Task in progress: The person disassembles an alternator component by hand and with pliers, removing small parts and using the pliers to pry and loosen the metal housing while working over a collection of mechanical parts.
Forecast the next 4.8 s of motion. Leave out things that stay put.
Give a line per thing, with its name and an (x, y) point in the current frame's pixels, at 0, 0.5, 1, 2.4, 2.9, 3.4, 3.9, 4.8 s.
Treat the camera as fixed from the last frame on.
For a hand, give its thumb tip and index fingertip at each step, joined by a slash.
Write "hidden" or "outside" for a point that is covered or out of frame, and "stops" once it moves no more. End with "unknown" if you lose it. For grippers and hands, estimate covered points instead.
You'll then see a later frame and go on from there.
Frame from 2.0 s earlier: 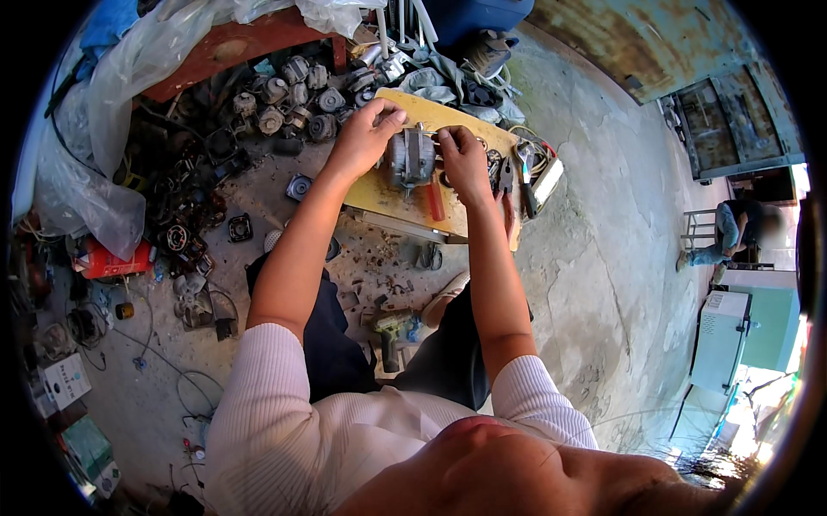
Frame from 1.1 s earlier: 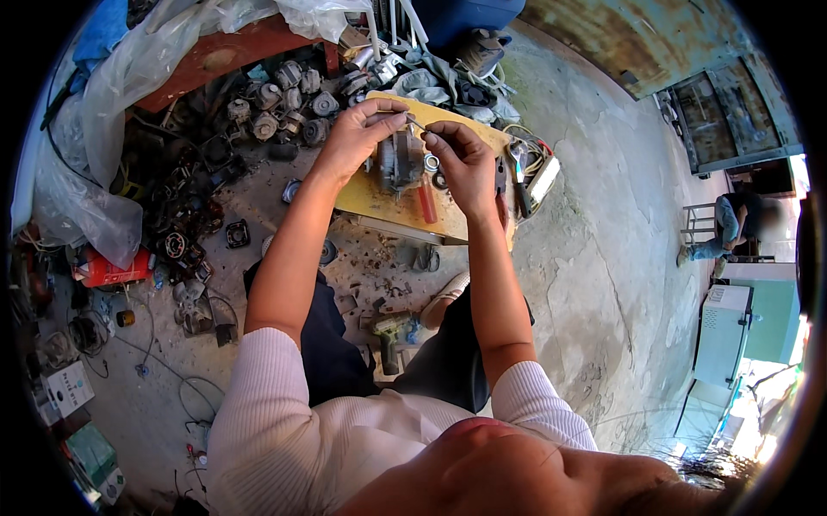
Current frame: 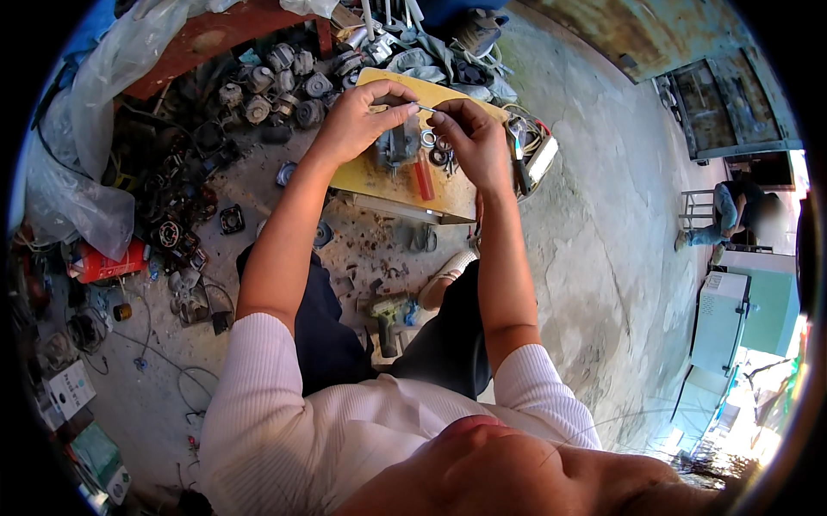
gray metal motor housing: (397, 139) (397, 139) (397, 139) (396, 139) (391, 132) (386, 128) stops
red-handled nut driver: (421, 166) (421, 166) (421, 166) (466, 160) (463, 150) (460, 141) (456, 133) (465, 153)
long thin metal bolt: (425, 108) (479, 131) hidden hidden hidden hidden hidden hidden
left hand: (414, 110)/(413, 104) (403, 107)/(398, 87) (377, 107)/(371, 93) (380, 154)/(374, 146) (378, 147)/(374, 114) (368, 139)/(374, 105) (362, 133)/(369, 101) (367, 132)/(376, 104)
right hand: (435, 117)/(435, 112) (485, 132)/(489, 125) (413, 183)/(439, 180) (519, 149)/(492, 171) (498, 136)/(488, 144) (486, 125)/(483, 132) (480, 113)/(477, 116) (496, 139)/(491, 133)

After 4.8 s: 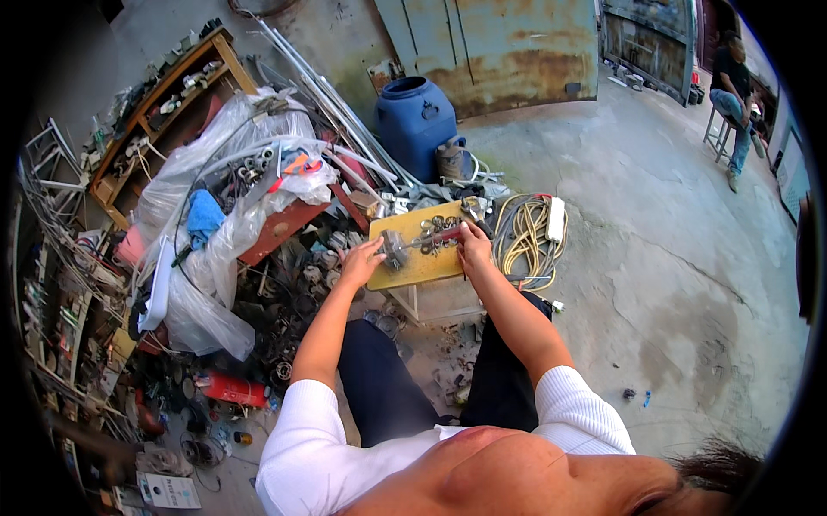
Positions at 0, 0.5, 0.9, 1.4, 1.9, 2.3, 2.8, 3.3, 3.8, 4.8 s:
left hand: (384, 256)/(384, 238) (385, 256)/(384, 240) (389, 257)/(385, 239) (388, 253)/(385, 238) (388, 255)/(369, 230) stops

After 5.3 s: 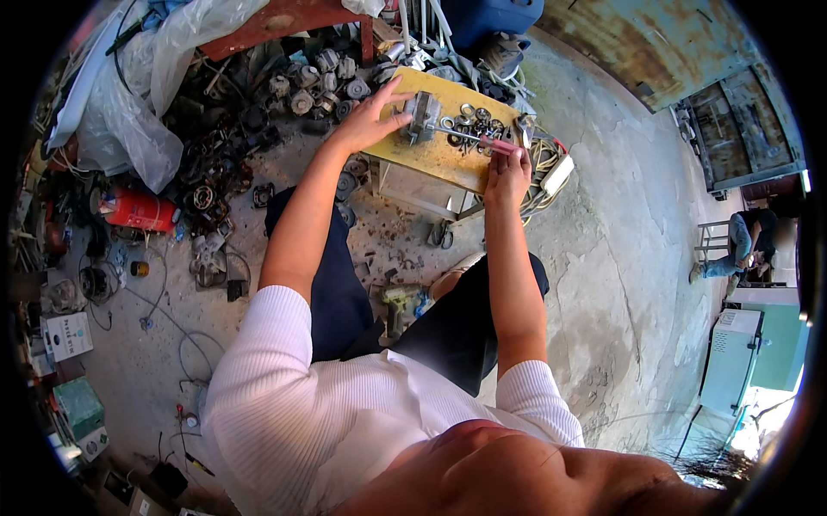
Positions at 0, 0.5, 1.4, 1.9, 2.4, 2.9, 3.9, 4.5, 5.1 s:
red-handled nut driver: (478, 139) (479, 140) (479, 140) (477, 141) (470, 120) (449, 149) (435, 147) stops
left hand: (407, 119)/(400, 73) (409, 119)/(399, 76) (411, 121)/(398, 74) (410, 116)/(398, 75) (406, 112)/(398, 76) (388, 112)/(387, 101) (401, 129)/(412, 95) (405, 134)/(405, 100) (408, 124)/(403, 97)
right hand: (521, 148)/(518, 143) (519, 151)/(518, 143) (519, 149)/(518, 141) (517, 147)/(511, 148) (487, 135)/(491, 139) (440, 153)/(453, 143) (423, 148)/(431, 128) (418, 143)/(436, 130) (416, 142)/(436, 130)

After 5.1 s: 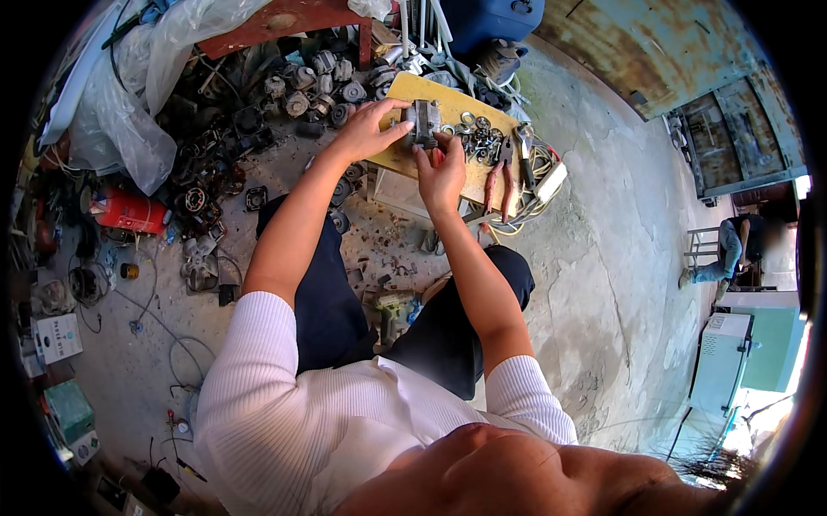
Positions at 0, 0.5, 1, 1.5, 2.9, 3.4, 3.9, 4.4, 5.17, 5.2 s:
left hand: (409, 131)/(405, 103) (412, 129)/(408, 102) (411, 129)/(408, 102) (409, 128)/(403, 104) (402, 137)/(403, 127) (404, 137)/(403, 127) (404, 135)/(400, 123) (401, 137)/(398, 127) stops
right hand: (416, 149)/(437, 138) (417, 149)/(437, 139) (417, 149)/(437, 139) (416, 148)/(437, 139) (438, 140)/(438, 135) stops

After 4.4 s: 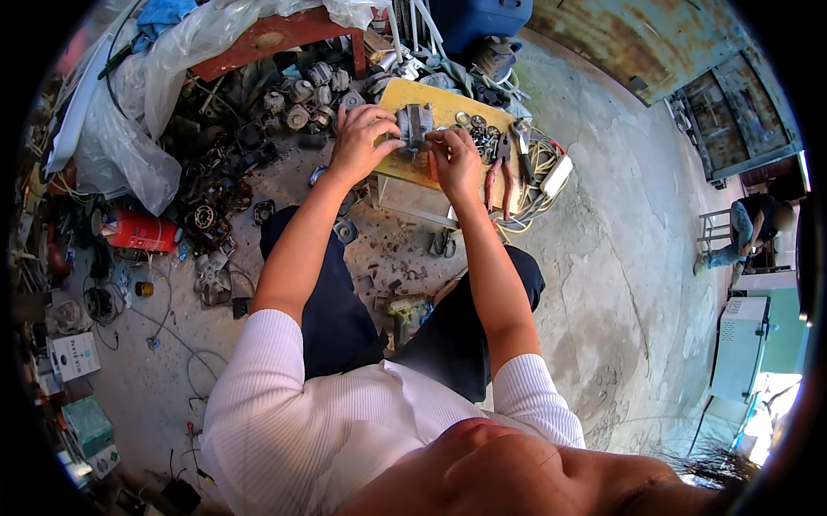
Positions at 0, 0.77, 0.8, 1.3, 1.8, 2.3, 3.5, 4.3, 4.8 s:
right hand: (431, 145)/(432, 139) (431, 144)/(431, 138) (431, 143)/(431, 139) (440, 140)/(445, 137) (461, 132)/(454, 126) (439, 147)/(435, 138) (425, 145)/(423, 152) (423, 149)/(427, 146) (425, 148)/(430, 147)

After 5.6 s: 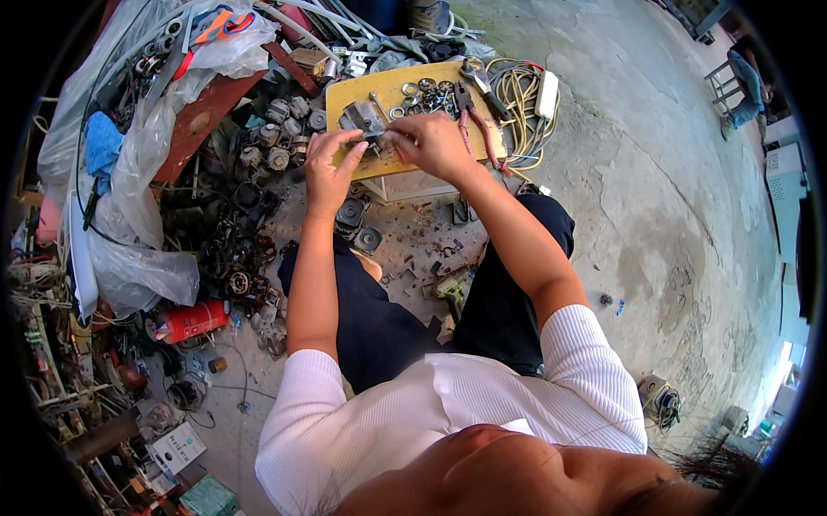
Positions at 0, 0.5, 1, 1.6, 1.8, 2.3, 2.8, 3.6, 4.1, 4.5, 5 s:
gray metal motor housing: (363, 124) (363, 124) (365, 126) (362, 124) (345, 119) (326, 114) (331, 114) (333, 117) (352, 121) (381, 91) (359, 133)
red-handled nut driver: (382, 111) (382, 111) (395, 127) (417, 105) (410, 107) (425, 95) (400, 116) (393, 116) (390, 111) (387, 106) (383, 101)
left hand: (362, 146)/(354, 133) (340, 135)/(327, 121) (373, 145)/(331, 108) (367, 134)/(343, 104) (326, 133)/(325, 106) (298, 124)/(315, 100) (306, 114)/(323, 106) (312, 112)/(328, 106) (327, 108)/(354, 102) (301, 115)/(360, 117) (308, 125)/(379, 119)
right hand: (389, 136)/(395, 131) (424, 99)/(440, 98) (393, 145)/(413, 136) (416, 112)/(430, 120) (411, 119)/(427, 124) (429, 112)/(447, 114) (420, 131)/(438, 128) (401, 130)/(411, 113) (373, 143)/(378, 91) (405, 93)/(396, 96) (379, 120)/(371, 130)

